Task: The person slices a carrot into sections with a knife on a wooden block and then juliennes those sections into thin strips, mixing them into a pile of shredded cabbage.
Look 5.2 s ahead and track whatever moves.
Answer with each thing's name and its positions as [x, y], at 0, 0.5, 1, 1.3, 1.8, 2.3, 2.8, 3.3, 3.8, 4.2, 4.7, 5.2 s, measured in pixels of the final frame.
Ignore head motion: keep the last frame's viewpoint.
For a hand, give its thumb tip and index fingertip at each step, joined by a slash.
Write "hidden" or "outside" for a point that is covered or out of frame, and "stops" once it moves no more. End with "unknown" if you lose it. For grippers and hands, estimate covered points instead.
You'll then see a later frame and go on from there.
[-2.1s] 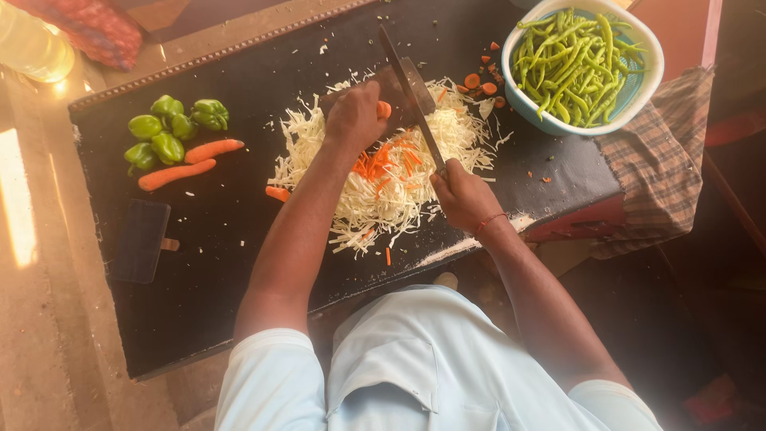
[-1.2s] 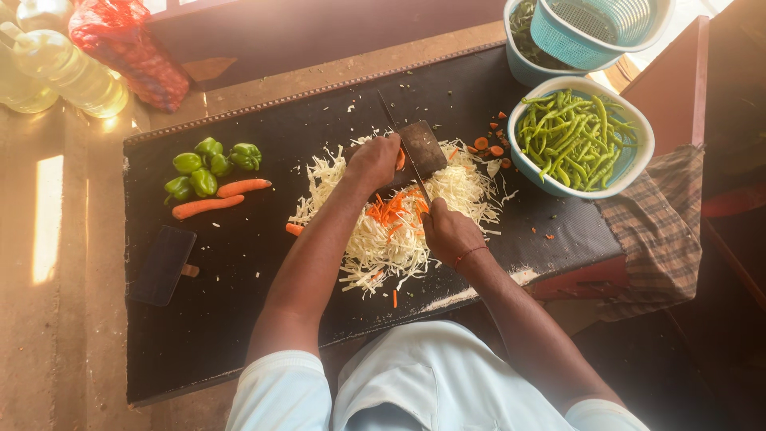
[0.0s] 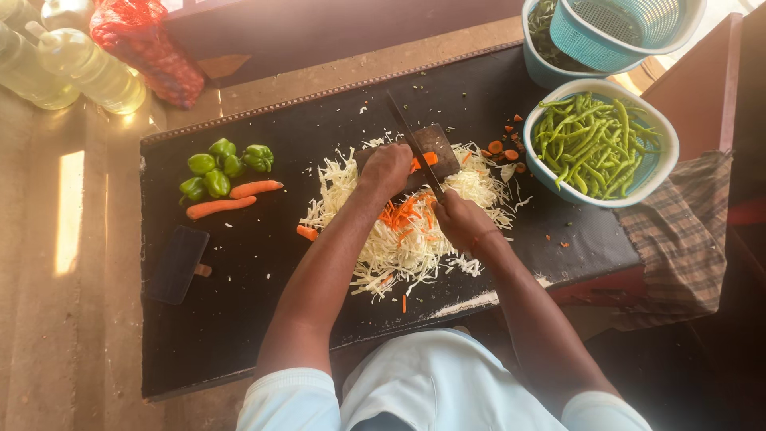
long kitchen knife: [420, 159] [406, 154] [415, 163] [405, 157] [411, 158] [406, 156] [412, 160] [404, 156] [411, 156] [408, 161] [425, 153] [405, 161]
right hand: [436, 202]/[446, 206] [421, 197]/[431, 202] [427, 210]/[441, 212] [415, 199]/[427, 203] [428, 205]/[438, 203] [418, 202]/[427, 204] [425, 199]/[436, 203] [412, 198]/[422, 207] [423, 196]/[431, 203] [420, 199]/[431, 207] [430, 197]/[440, 204] [418, 204]/[430, 208]

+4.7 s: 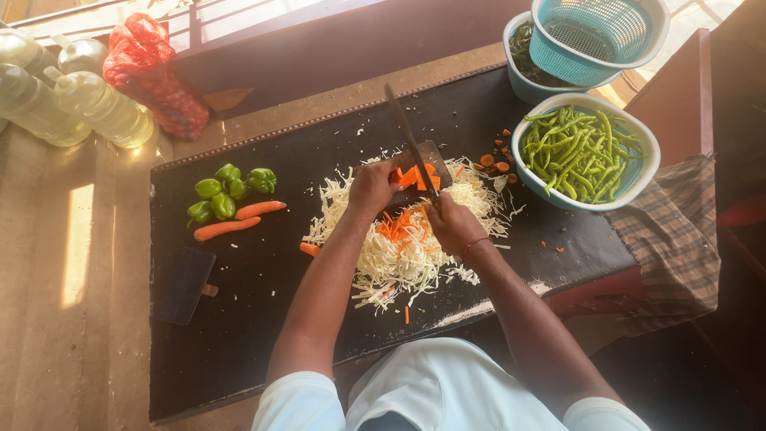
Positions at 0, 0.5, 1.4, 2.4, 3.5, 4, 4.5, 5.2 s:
long kitchen knife: [420, 164] [401, 172] [400, 178] [395, 189] [400, 193] [397, 194] [390, 195] [389, 195]
carrot section: [396, 176] [397, 178] [397, 184] [394, 183] [384, 194] [384, 190] [387, 196] [386, 197]
left hand: [400, 186]/[394, 176] [397, 183]/[392, 178] [388, 181]/[387, 181] [385, 176]/[385, 182] [380, 188]/[382, 188] [384, 192]/[383, 192] [383, 192]/[385, 191] [378, 191]/[381, 193]
right hand: [426, 205]/[437, 212] [415, 212]/[427, 216] [411, 209]/[421, 218] [409, 216]/[412, 218] [410, 223]/[420, 228] [408, 234]/[419, 236] stops

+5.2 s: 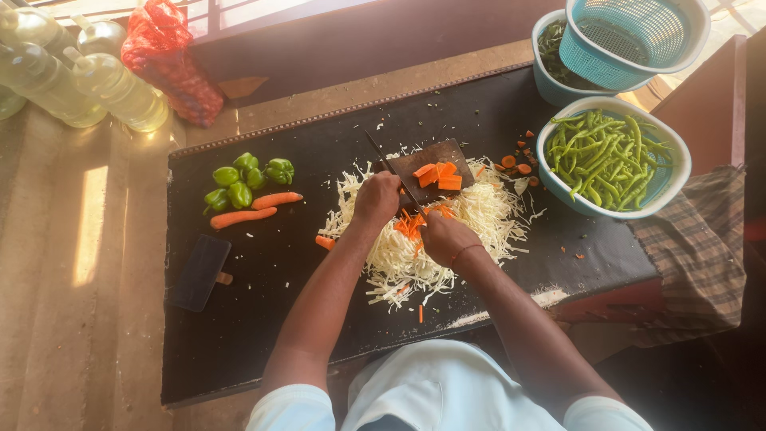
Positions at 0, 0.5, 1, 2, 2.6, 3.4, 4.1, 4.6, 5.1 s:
long kitchen knife: [405, 189] [449, 165] [425, 184] [410, 197] [403, 187] [397, 185] [395, 184] [496, 145] [630, 143]
carrot section: [401, 192] hidden hidden [400, 193] [399, 195] [400, 187] [401, 187] [409, 186] [418, 186]
left hand: [393, 185]/[396, 187] [416, 181]/[415, 175] [398, 185]/[390, 186] [389, 189]/[391, 188] [391, 191]/[390, 192] [389, 190]/[390, 189] [388, 191]/[389, 187] [426, 188]/[419, 186] [422, 198]/[409, 184]
right hand: [422, 224]/[432, 227] [447, 208]/[453, 222] [436, 232]/[449, 238] [432, 239]/[445, 243] [421, 220]/[432, 224] [419, 226]/[431, 227] [414, 219]/[424, 220] [495, 192]/[497, 200] [612, 223]/[577, 225]

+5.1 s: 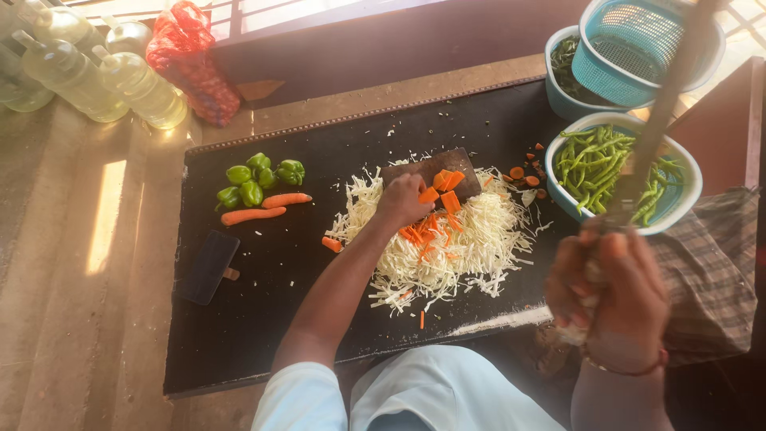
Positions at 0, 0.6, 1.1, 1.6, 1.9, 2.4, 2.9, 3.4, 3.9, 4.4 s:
long kitchen knife: [640, 162] [516, 178] [489, 190] [438, 215] [432, 203] [426, 204] [424, 200] [422, 202] [416, 196] [419, 202]
carrot section: [429, 195] [408, 193] [413, 191] [416, 193] [419, 196] [423, 201] [421, 198] stops
left hand: [432, 208]/[420, 193] [411, 192]/[392, 184] [412, 201]/[405, 191] [416, 200]/[412, 184] [412, 195]/[414, 191] [413, 192]/[413, 194] [411, 194]/[411, 195] [409, 194]/[410, 196] stops
right hand: [620, 239]/[584, 239] [517, 245]/[496, 248] [489, 245]/[482, 247] [441, 249]/[452, 256] [444, 246]/[457, 248] [431, 250]/[445, 251] [429, 229]/[435, 238] [436, 240]/[444, 240] [430, 229]/[437, 233] [434, 244]/[446, 241]

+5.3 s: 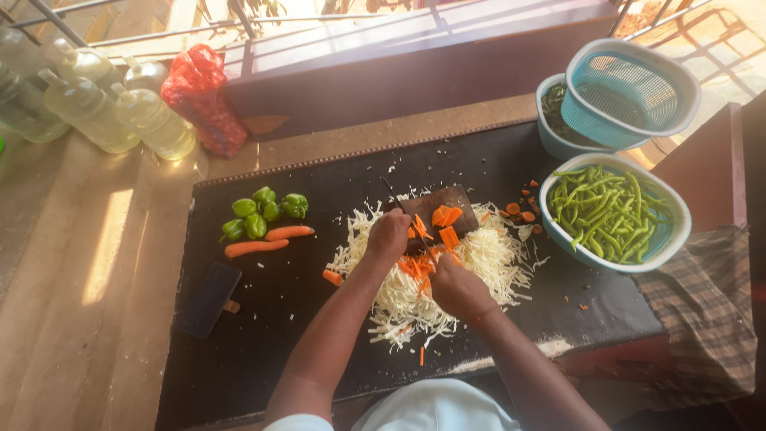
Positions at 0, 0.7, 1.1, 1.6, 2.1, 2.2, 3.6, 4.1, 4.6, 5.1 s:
long kitchen knife: [419, 233] [417, 236] [409, 225] [463, 218] [468, 244] [453, 247] [460, 220] [435, 236] [431, 234] [430, 241]
left hand: [405, 226]/[406, 227] [401, 226]/[405, 227] [402, 226]/[405, 226] [411, 233]/[415, 229] [410, 243]/[411, 242] [402, 216]/[401, 214] [419, 232]/[415, 222] [414, 220]/[413, 217] stops
right hand: [433, 275]/[445, 274] [432, 278]/[446, 273] [420, 264]/[431, 267] [468, 253]/[470, 265] [477, 277]/[474, 289] [462, 285]/[459, 298] [456, 266]/[459, 273] [442, 278]/[455, 278] stops

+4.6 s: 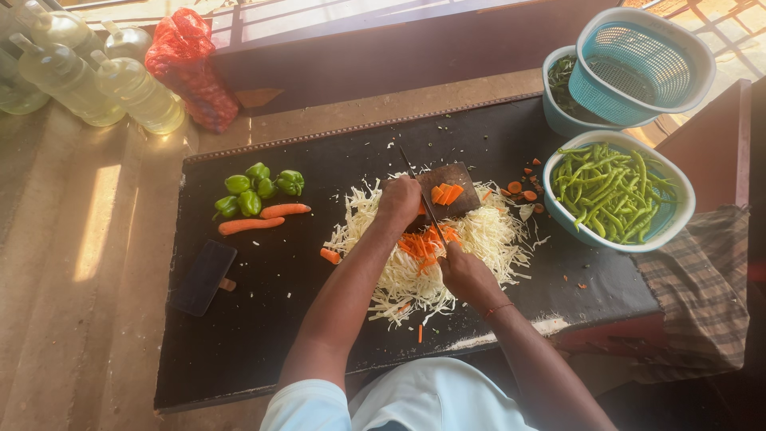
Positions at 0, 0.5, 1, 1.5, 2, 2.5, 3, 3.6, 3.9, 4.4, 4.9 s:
long kitchen knife: [431, 213] [430, 220] [422, 199] [425, 204] [421, 204] [420, 210] [419, 205] [415, 198] [510, 164] [622, 180] [497, 229]
left hand: [414, 199]/[413, 196] [412, 197]/[411, 196] [408, 195]/[409, 198] [410, 196]/[412, 194] [407, 200]/[408, 197] [405, 199]/[408, 197] [404, 202]/[406, 200] [409, 201]/[405, 194] [428, 212]/[420, 206] [441, 223]/[417, 170] [431, 188]/[428, 171]
right hand: [440, 259]/[452, 260] [439, 260]/[453, 263] [435, 239]/[444, 243] [439, 245]/[450, 247] [437, 236]/[448, 239] [434, 246]/[445, 248] [429, 244]/[441, 246] [428, 242]/[438, 248] [516, 221]/[514, 240] [617, 250]/[585, 257] [488, 265]/[490, 276]

